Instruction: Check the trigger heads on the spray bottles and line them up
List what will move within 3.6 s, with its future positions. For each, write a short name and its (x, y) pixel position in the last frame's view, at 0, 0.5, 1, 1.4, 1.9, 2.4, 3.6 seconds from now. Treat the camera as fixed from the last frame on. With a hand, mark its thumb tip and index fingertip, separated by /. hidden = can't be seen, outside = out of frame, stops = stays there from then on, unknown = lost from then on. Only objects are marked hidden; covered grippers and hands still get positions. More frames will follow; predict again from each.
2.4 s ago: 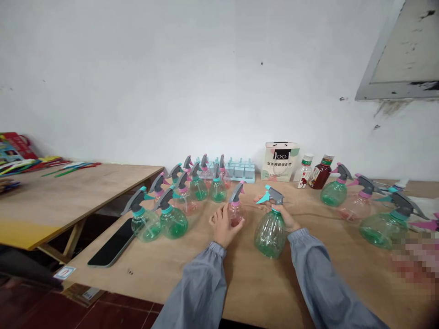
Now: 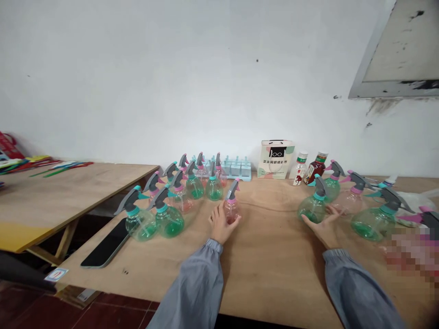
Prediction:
green spray bottle: (313, 205) (313, 187) stops
pink spray bottle: (230, 207) (231, 206) (231, 207) (246, 218) (257, 224) (266, 234) (261, 237)
green spray bottle: (214, 186) (214, 186) (214, 186) (214, 186) (213, 180) (226, 207) (226, 208)
left hand: (237, 217)/(224, 201) (237, 217)/(224, 201) (240, 218)/(226, 200) (253, 229)/(242, 208) (219, 183)/(204, 174) (233, 213)/(220, 201) (233, 215)/(220, 201)
right hand: (303, 212)/(328, 201) (305, 193)/(323, 192) unknown

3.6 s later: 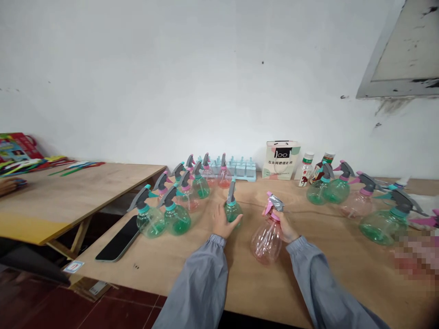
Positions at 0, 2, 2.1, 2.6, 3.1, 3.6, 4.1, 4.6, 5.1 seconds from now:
pink spray bottle: (268, 237) (334, 218) (335, 217) (341, 203) (337, 202) stops
green spray bottle: (233, 207) (234, 207) (233, 208) (233, 209) (240, 215) (249, 219) (249, 220) (253, 221) (259, 224)
pink spray bottle: (224, 175) (224, 175) (224, 175) (224, 175) (224, 175) (224, 175) (225, 173) (227, 199) (228, 208)
left hand: (239, 215)/(226, 201) (240, 216)/(229, 200) (240, 216)/(229, 200) (239, 216)/(229, 200) (240, 218)/(237, 203) (226, 186)/(216, 178) (229, 177)/(222, 168) (232, 208)/(223, 195) (232, 215)/(223, 201)
right hand: (271, 209)/(266, 209) (317, 222)/(341, 212) (319, 219)/(344, 211) (323, 207)/(349, 205) (326, 218)/(333, 214) (248, 217)/(268, 196) (245, 208)/(258, 190) (247, 210)/(247, 197) (255, 201)/(249, 199)

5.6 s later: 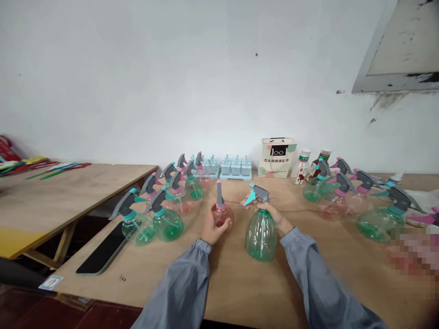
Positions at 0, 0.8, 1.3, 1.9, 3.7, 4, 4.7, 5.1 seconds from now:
green spray bottle: (261, 230) (259, 228) (256, 224) (300, 221) (361, 225) stops
pink spray bottle: (222, 213) (222, 213) (223, 213) (223, 213) (246, 222) (252, 224) (264, 236) (260, 241)
green spray bottle: (167, 221) (167, 221) (167, 221) (167, 221) (167, 221) (167, 221) (197, 214) (213, 211)
left hand: (228, 218)/(218, 204) (228, 219)/(219, 203) (229, 220)/(220, 204) (229, 219)/(220, 203) (241, 225)/(236, 206) (162, 212)/(133, 219) unknown
right hand: (256, 205)/(250, 203) (255, 205)/(249, 202) (255, 200)/(252, 199) (300, 199)/(307, 196) (238, 214)/(246, 191) (245, 211)/(245, 200) (263, 210)/(253, 201) (256, 212)/(247, 208)

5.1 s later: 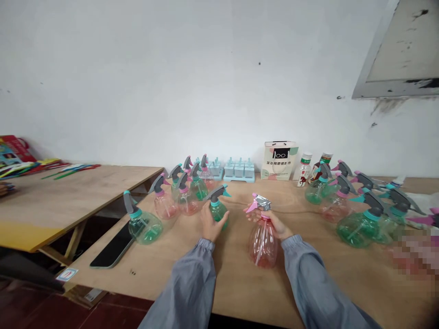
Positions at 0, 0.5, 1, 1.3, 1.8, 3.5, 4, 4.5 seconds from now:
pink spray bottle: (263, 239) (264, 240) (265, 241) (262, 239) (262, 238) (402, 262) stops
green spray bottle: (217, 210) (219, 211) (220, 210) (220, 210) (221, 211) (220, 212) (220, 213) (227, 213)
left hand: (225, 211)/(213, 200) (227, 213)/(215, 200) (227, 214)/(215, 201) (227, 214)/(215, 201) (227, 214)/(215, 201) (226, 214)/(215, 202) (227, 215)/(214, 202) (233, 218)/(220, 200)
right hand: (259, 212)/(250, 208) (260, 215)/(253, 210) (263, 213)/(256, 210) (262, 213)/(255, 206) (263, 212)/(255, 204) (401, 240)/outside unknown

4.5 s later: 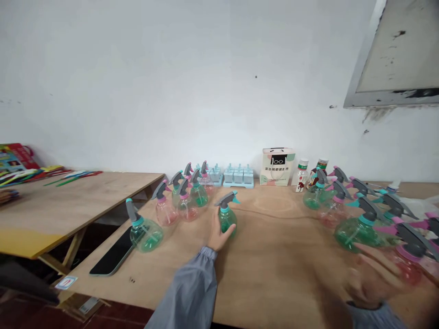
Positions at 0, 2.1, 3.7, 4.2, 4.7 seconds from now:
green spray bottle: (226, 218) (260, 236) (261, 241) stops
green spray bottle: (145, 233) (189, 226) (152, 228) stops
left hand: (232, 222)/(220, 205) (197, 220)/(185, 211) (195, 207)/(181, 198) stops
right hand: (336, 243)/(332, 234) (269, 213)/(263, 205) (266, 214)/(262, 208) (263, 214)/(260, 210) unknown

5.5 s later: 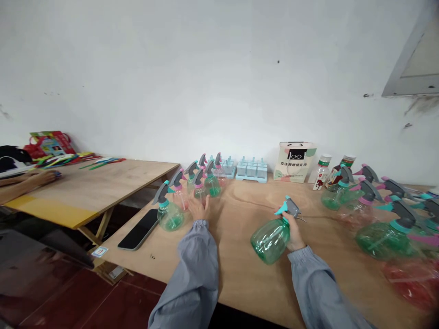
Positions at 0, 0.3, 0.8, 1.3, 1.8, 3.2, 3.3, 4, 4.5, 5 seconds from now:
green spray bottle: (273, 237) (275, 226) (304, 216) (304, 216) (311, 210) (314, 190) stops
pink spray bottle: (200, 192) (199, 192) (199, 192) (199, 193) (201, 193) (219, 200) (241, 208) (263, 226) (264, 227) (270, 231)
green spray bottle: (212, 183) (212, 183) (212, 183) (212, 183) (212, 183) (212, 183) (212, 183) (221, 193) (227, 201) (232, 208)
left hand: (207, 195)/(194, 188) (208, 196)/(194, 189) (208, 198)/(194, 189) (207, 199)/(194, 190) (207, 199)/(194, 189) (227, 208)/(217, 197) (247, 218)/(235, 203) unknown
right hand: (280, 211)/(278, 208) (284, 206)/(283, 203) (304, 198)/(307, 198) (306, 206)/(314, 201) (296, 218)/(322, 213) (284, 209)/(295, 202) (265, 213)/(272, 200) (254, 209)/(255, 199) (259, 216)/(253, 202) (267, 207)/(264, 201)

